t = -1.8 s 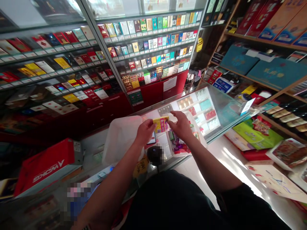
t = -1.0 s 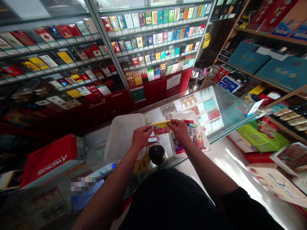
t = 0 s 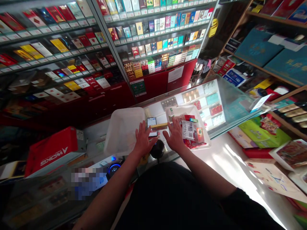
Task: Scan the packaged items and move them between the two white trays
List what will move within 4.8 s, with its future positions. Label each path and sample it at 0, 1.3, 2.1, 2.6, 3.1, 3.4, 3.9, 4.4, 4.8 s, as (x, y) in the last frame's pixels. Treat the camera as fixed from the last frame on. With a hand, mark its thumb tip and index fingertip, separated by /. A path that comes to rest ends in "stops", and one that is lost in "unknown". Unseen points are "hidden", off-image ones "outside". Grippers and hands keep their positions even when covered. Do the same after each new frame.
yellow and pink snack packet: (159, 127) (133, 119) (134, 120) stops
white printed snack packet: (188, 130) (188, 130) (188, 130) (188, 130) (188, 130) (188, 130) (191, 128) (188, 127) (183, 125)
left hand: (158, 137)/(152, 126) (131, 126)/(126, 119) (131, 119)/(126, 118) (145, 115)/(141, 111) (173, 127)/(173, 118) (183, 128)/(184, 122) (186, 133)/(189, 119) (186, 122)/(185, 122) (178, 119)/(177, 122)
right hand: (164, 131)/(166, 122) (137, 121)/(140, 116) (134, 120)/(139, 118) (156, 116)/(158, 111) (184, 125)/(186, 121) (190, 135)/(194, 132) (192, 138)/(193, 136) (196, 135)/(194, 134) (192, 130)/(190, 130)

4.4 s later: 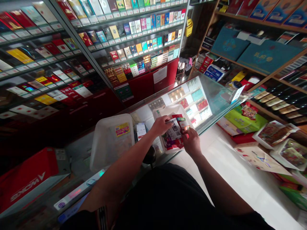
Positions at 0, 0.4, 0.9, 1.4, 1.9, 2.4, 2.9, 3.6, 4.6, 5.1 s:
white printed snack packet: (174, 128) (168, 127) (147, 130) (143, 135) (142, 137) (142, 138) (141, 139) (121, 136) (124, 137) (126, 135)
left hand: (172, 124)/(171, 123) (163, 122)/(163, 125) (139, 127)/(141, 127) (133, 133)/(136, 133) (133, 134)/(135, 135) (131, 135)/(133, 136) (129, 135)/(130, 136) (107, 137)/(108, 138) (113, 139)/(113, 137) (121, 136)/(121, 133)
right hand: (184, 135)/(182, 134) (179, 130)/(177, 131) (161, 131)/(157, 131) (154, 136)/(153, 138) (153, 138)/(152, 140) (152, 137)/(151, 139) (150, 137)/(149, 139) (132, 133)/(131, 134) (129, 130)/(129, 129) (134, 130)/(133, 129)

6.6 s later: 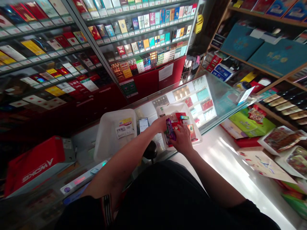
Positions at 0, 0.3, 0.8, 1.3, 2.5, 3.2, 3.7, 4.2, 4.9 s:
long purple candy bar: (170, 129) (170, 129) (170, 130) (167, 129) (152, 129) (149, 130) (131, 133) (126, 138) (127, 137)
left hand: (167, 125)/(169, 119) (166, 125)/(169, 122) (167, 123)/(168, 122) (159, 120)/(158, 119) (141, 131)/(142, 130) (137, 133)/(138, 133) (121, 140)/(123, 140) (123, 151)/(126, 151) (128, 145)/(128, 146)
right hand: (171, 139)/(172, 131) (173, 139)/(172, 132) (175, 138)/(173, 136) (175, 136)/(172, 130) (165, 126)/(163, 126) (161, 126)/(160, 126) (142, 125)/(140, 126) (129, 125)/(130, 125) (130, 129)/(130, 127)

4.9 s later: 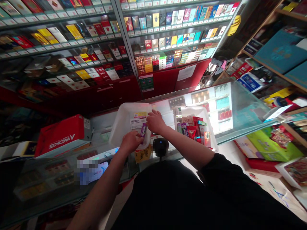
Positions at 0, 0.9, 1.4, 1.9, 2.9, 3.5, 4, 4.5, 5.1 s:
small green candy stick: (179, 128) (179, 128) (182, 128) (184, 128) (175, 122) (164, 124) (157, 124) (157, 129) (143, 128)
left hand: (142, 138)/(142, 139) (170, 129)/(170, 127) (181, 129)/(182, 126) unknown
right hand: (147, 123)/(146, 121) (183, 132)/(182, 129) (184, 135)/(183, 130) (185, 134)/(184, 131) (178, 127)/(180, 127) (170, 125)/(169, 125) (167, 126)/(161, 125) (164, 130)/(160, 129) (148, 126)/(146, 130)

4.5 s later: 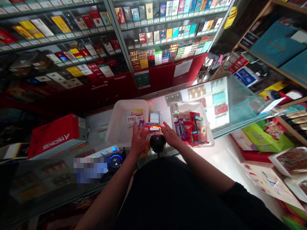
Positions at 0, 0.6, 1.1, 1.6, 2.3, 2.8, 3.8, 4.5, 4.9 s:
small green candy stick: (153, 126) (140, 125) (133, 130) stops
small white and green box: (175, 107) (175, 107) (175, 107) (175, 107) (175, 108) (175, 108) (181, 101) (173, 105) (163, 111)
left hand: (146, 129)/(146, 124) (134, 132)/(136, 128) (127, 135)/(131, 133) (132, 132)/(132, 130) (160, 113)/(160, 112) (171, 117)/(172, 110) (182, 114)/(181, 102) (168, 123)/(171, 105) (158, 129)/(161, 113)
right hand: (161, 126)/(156, 125) (144, 122)/(143, 127) (132, 126)/(134, 127) unknown

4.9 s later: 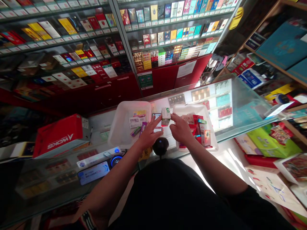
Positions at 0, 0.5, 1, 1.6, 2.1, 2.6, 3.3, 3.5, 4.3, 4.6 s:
long purple candy bar: (143, 128) (143, 128) (143, 128) (143, 128) (143, 128) (143, 128) (137, 132) (141, 136) stops
small green candy stick: (136, 132) (136, 132) (136, 132) (136, 132) (136, 132) (133, 133) (128, 134) (126, 135) stops
small white and green box: (166, 114) (160, 118) (152, 113) (131, 107) (123, 109) stops
left hand: (161, 133)/(164, 116) (158, 136)/(157, 120) (153, 131)/(149, 115) (129, 117)/(128, 107) (123, 112)/(119, 105) (141, 126)/(138, 117) (131, 139)/(132, 133) (125, 136)/(125, 131) (144, 134)/(143, 132) (169, 132)/(168, 130)
right hand: (173, 125)/(165, 116) (168, 130)/(160, 120) (159, 126)/(150, 117) (134, 117)/(130, 111) (125, 117)/(123, 111) (140, 113)/(137, 112) (170, 120)/(167, 117) (185, 125)/(182, 122) (201, 130)/(199, 127) (207, 134)/(205, 130)

